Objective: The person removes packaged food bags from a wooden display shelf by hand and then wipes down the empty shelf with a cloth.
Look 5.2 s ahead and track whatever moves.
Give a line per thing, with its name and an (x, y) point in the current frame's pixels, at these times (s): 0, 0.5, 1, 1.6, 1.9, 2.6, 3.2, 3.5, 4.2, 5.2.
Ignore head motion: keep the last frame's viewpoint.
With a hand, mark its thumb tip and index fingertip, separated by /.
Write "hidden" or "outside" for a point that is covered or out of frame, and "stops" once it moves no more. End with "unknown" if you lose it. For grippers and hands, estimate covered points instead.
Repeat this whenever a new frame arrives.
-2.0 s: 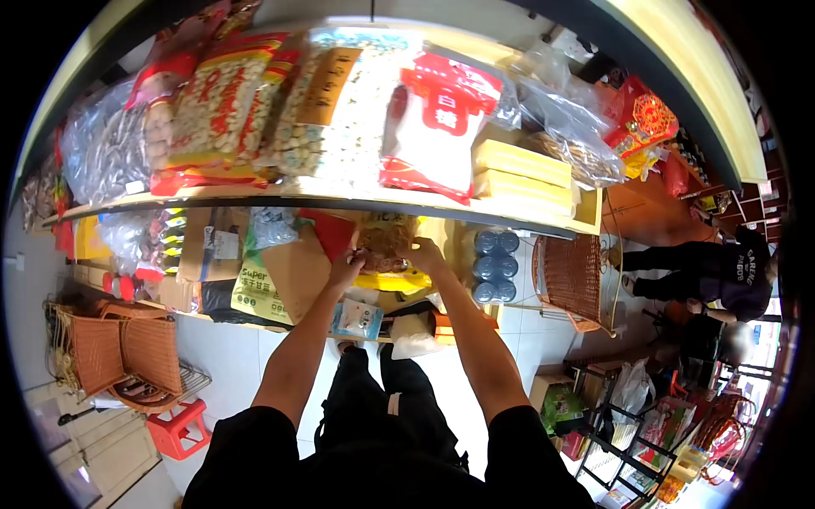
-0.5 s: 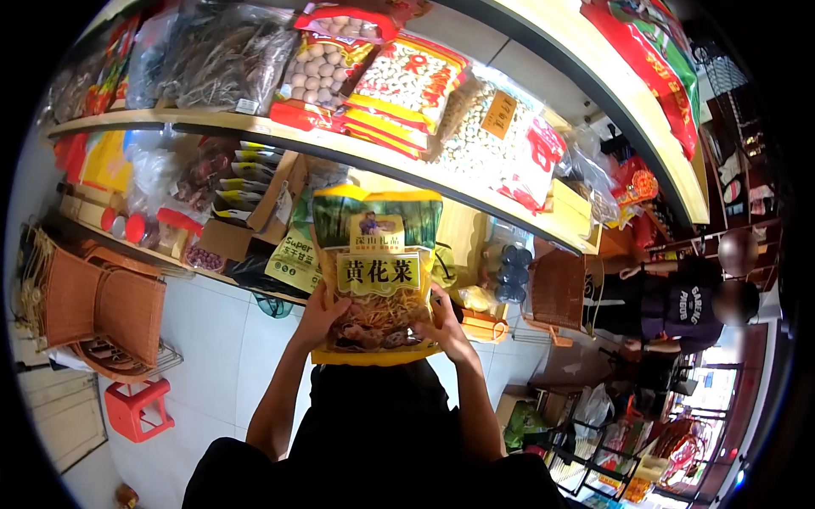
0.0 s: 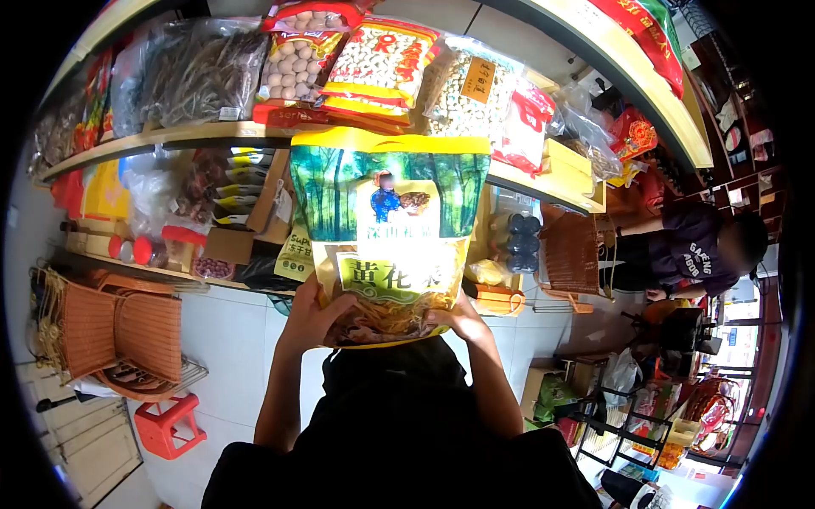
yellow and green bag of dried daylily: (386, 258) (398, 253) (557, 226) (706, 222) (733, 200) (698, 93) (703, 93) (703, 96) hidden (680, 77)
left hand: (351, 298)/(344, 265) (349, 317)/(342, 273) (445, 371)/(469, 265) (657, 309)/(698, 246) (716, 226)/(725, 182) (704, 102)/(709, 84) (692, 104)/(701, 85) (690, 110)/(699, 87) unknown
right hand: (424, 317)/(422, 274) (441, 332)/(437, 277) (568, 326)/(573, 260) (699, 288)/(687, 245) (750, 221)/(733, 195) (709, 92)/(698, 91) (706, 111)/(708, 90) (703, 113)/(705, 96) unknown

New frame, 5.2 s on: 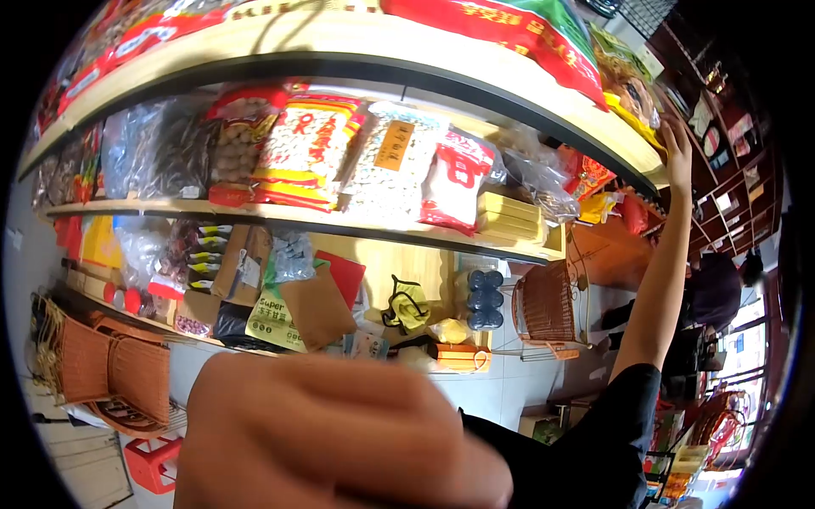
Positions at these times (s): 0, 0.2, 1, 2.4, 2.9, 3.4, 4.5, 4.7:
yellow and green bag of dried daylily: (627, 87) (630, 83) (632, 96) (655, 107) (692, 167) (631, 243) (414, 332) (400, 339)
left hand: outside (395, 395)/(432, 364) (362, 280)/(372, 250) (660, 85)/(641, 89) (685, 139)/(667, 88) (600, 292)/(634, 233) (373, 355)/(379, 349) (366, 361)/(376, 357)
right hand: (665, 121)/(659, 115) (665, 121)/(660, 113) (665, 125)/(661, 115) (684, 122)/(676, 105) (706, 214)/(707, 185) (611, 309)/(599, 265) (452, 357)/(443, 319) (438, 355)/(427, 329)

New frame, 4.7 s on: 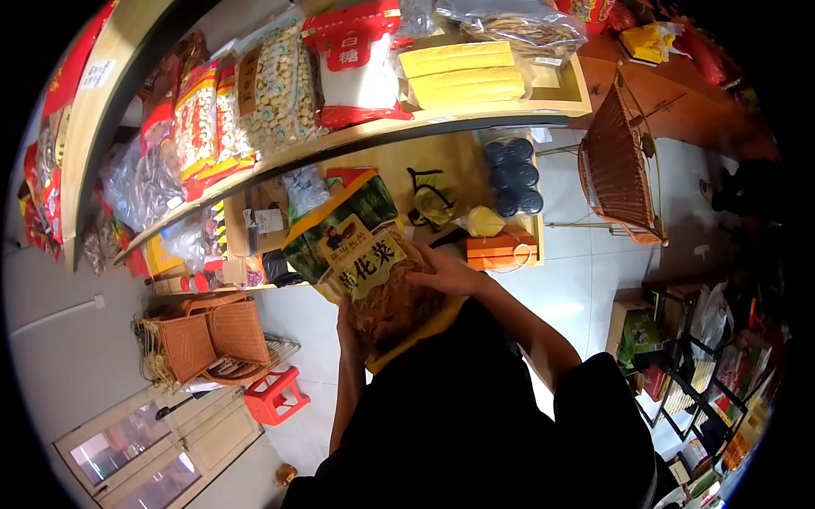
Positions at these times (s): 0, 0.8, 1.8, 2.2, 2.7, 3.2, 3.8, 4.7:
yellow and green bag of dried daylily: (369, 265) (417, 180) (426, 173) stops
left hand: (342, 294)/(363, 283) (388, 160)/(392, 169) (397, 159)/(400, 168) (396, 190)/(400, 190) (363, 232)/(371, 228) outside unknown
right hand: (409, 281)/(408, 243) (441, 178)/(451, 169) (446, 194)/(447, 176) (439, 220)/(437, 206) (499, 231)/(494, 223) (464, 195)/(458, 192) (456, 241)/(453, 232) unknown

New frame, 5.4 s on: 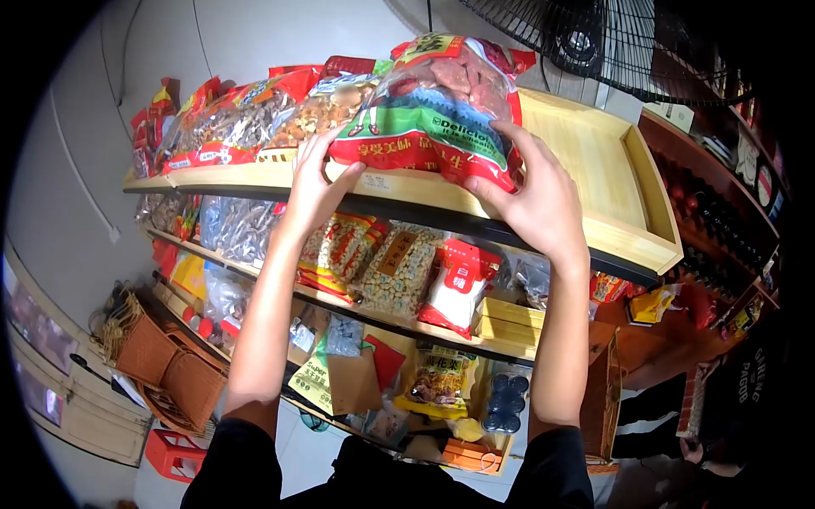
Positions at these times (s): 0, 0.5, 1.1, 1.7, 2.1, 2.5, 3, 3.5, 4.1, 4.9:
red and green bag of red mushrooms: (436, 108) (432, 117) (427, 113) (408, 111) (405, 104) (409, 98) (395, 85) (356, 113) (313, 211) (283, 314)
left hand: (357, 165)/(346, 126) (352, 167)/(334, 143) (346, 169)/(332, 150) (337, 184)/(326, 153) (333, 188)/(325, 156) (342, 177)/(331, 134) (340, 155)/(328, 114) (291, 185)/(280, 119) (239, 319)/(240, 236) (247, 358)/(272, 335)
right hand: (475, 182)/(502, 131) (474, 185)/(500, 132) (474, 179)/(499, 129) (477, 165)/(493, 132) (476, 162)/(494, 126) (453, 169)/(502, 108) (418, 122)/(465, 68) (363, 171)/(444, 103) (326, 374)/(409, 332) (309, 420)/(319, 374)

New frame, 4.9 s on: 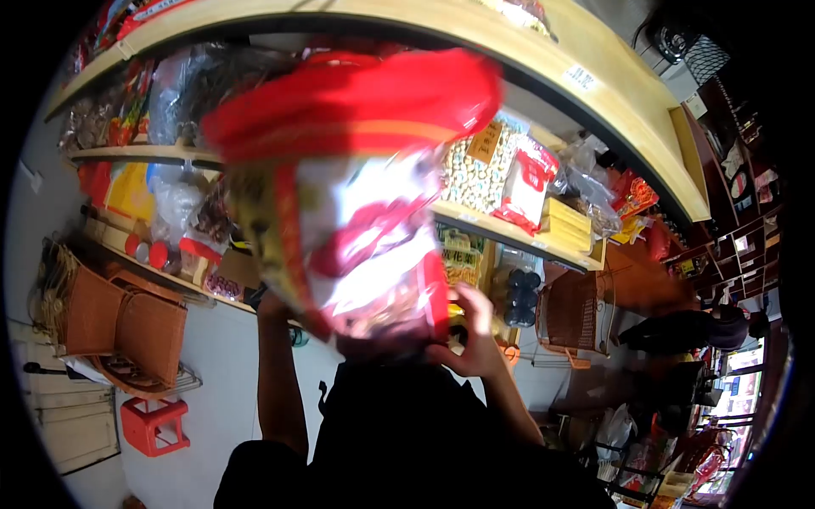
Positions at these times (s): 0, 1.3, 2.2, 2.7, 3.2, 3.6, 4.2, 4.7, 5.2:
red and green bag of red mushrooms: (357, 210) (355, 306) (388, 270) (391, 269) (398, 273) (389, 265) stops
left hand: (293, 287)/(312, 243) (334, 330)/(330, 321) (379, 263)/(370, 251) (371, 275)/(357, 260) (382, 290)/(376, 278) (585, 349)/(599, 317) unknown
right hand: (425, 352)/(456, 289) (399, 328)/(395, 313) (407, 291)/(418, 275) (407, 302)/(415, 279) (442, 341)/(435, 334) (456, 327)/(449, 319) (433, 346)/(426, 340) (423, 333)/(418, 327) (395, 320)/(395, 317)

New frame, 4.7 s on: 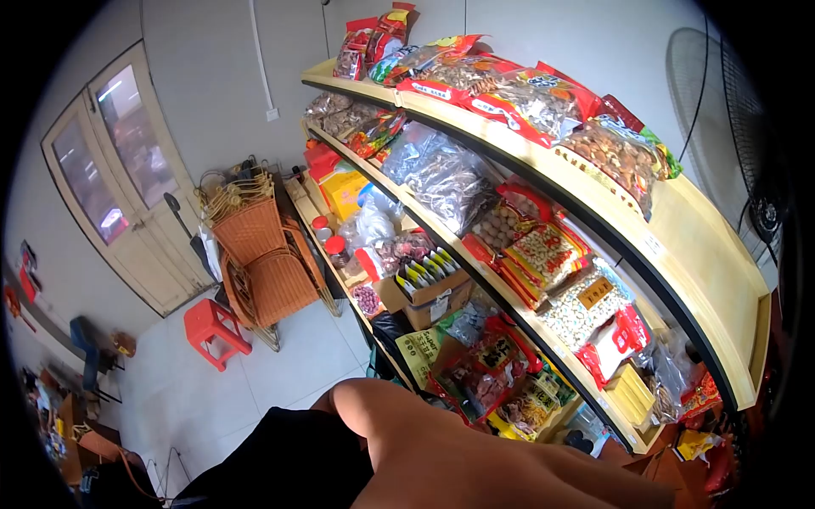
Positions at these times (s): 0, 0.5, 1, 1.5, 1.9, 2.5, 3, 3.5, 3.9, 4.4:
maroon and gold bag of brown mushrooms: (614, 159) (614, 159) (614, 159) (614, 159) (620, 159) (619, 161) (635, 167) (636, 176) (552, 306) (504, 420)
left hand: outside (232, 164)/(246, 172) (312, 119)/(321, 123) (549, 133)/(555, 122) (588, 149)/(582, 137) (581, 163)/(587, 144) (613, 182)/(612, 144) (594, 191)/(595, 143) (467, 346)/(472, 334) (444, 406)/(479, 401)
right hand: (474, 426)/(474, 422) (462, 410)/(463, 410) (513, 372)/(512, 371) (657, 217)/(657, 211) (640, 191)/(657, 200) (630, 197)/(652, 196) (646, 192)/(668, 192) (662, 209)/(688, 195) (508, 399)/(566, 377) (464, 456)/(486, 454)

